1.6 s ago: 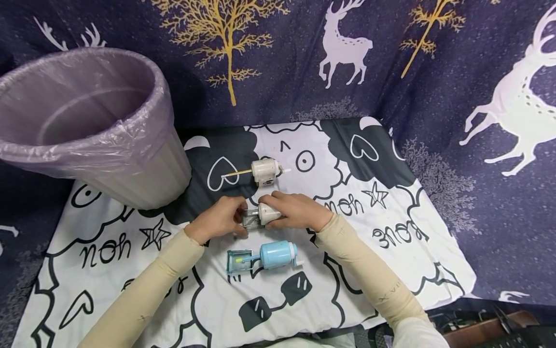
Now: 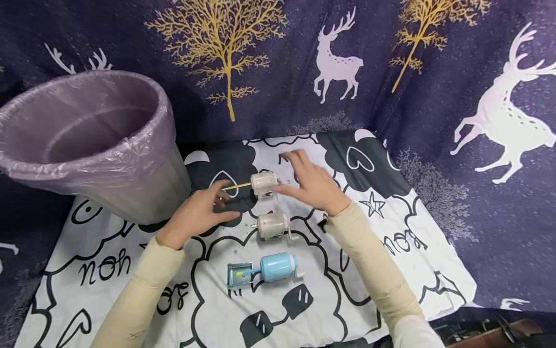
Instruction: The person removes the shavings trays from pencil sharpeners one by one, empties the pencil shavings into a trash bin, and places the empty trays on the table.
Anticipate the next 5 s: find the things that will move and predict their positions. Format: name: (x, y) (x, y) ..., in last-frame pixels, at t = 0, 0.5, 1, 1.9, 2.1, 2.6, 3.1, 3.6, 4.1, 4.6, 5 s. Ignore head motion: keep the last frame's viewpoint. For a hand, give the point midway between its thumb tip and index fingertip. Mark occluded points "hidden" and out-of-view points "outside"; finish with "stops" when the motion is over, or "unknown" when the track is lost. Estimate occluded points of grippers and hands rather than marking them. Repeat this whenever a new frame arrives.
white pencil sharpener with yellow pencil: (264, 183) (262, 182) (262, 181) (267, 177) (271, 181) (275, 187) (288, 182) (290, 175) (268, 194) stops
clear smoky shavings tray: (261, 193) (261, 193) (259, 192) (254, 188) (256, 191) (250, 197) (247, 191) (241, 188) (174, 152) (96, 131) (53, 100)
left hand: (233, 198) (231, 199) (238, 203) (256, 189) (261, 191) (258, 192) (241, 193) (230, 191) (159, 156) (80, 135) (42, 100)
right hand: (273, 173) (257, 179) (257, 185) (259, 182) (262, 185) (266, 191) (278, 187) (283, 175) (264, 194) stops

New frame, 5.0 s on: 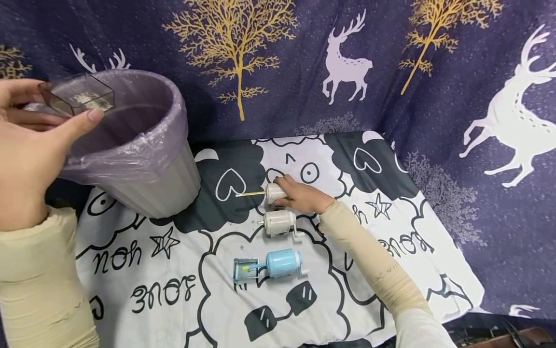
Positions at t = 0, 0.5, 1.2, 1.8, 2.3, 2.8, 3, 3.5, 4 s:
clear smoky shavings tray: (80, 97) (88, 113) (94, 111) (101, 113) (83, 101) (149, 134) (160, 138) (220, 199) (240, 205)
left hand: (69, 97) (83, 108) (84, 108) (88, 107) (78, 101) (138, 140) (152, 147) (214, 203) (231, 210)

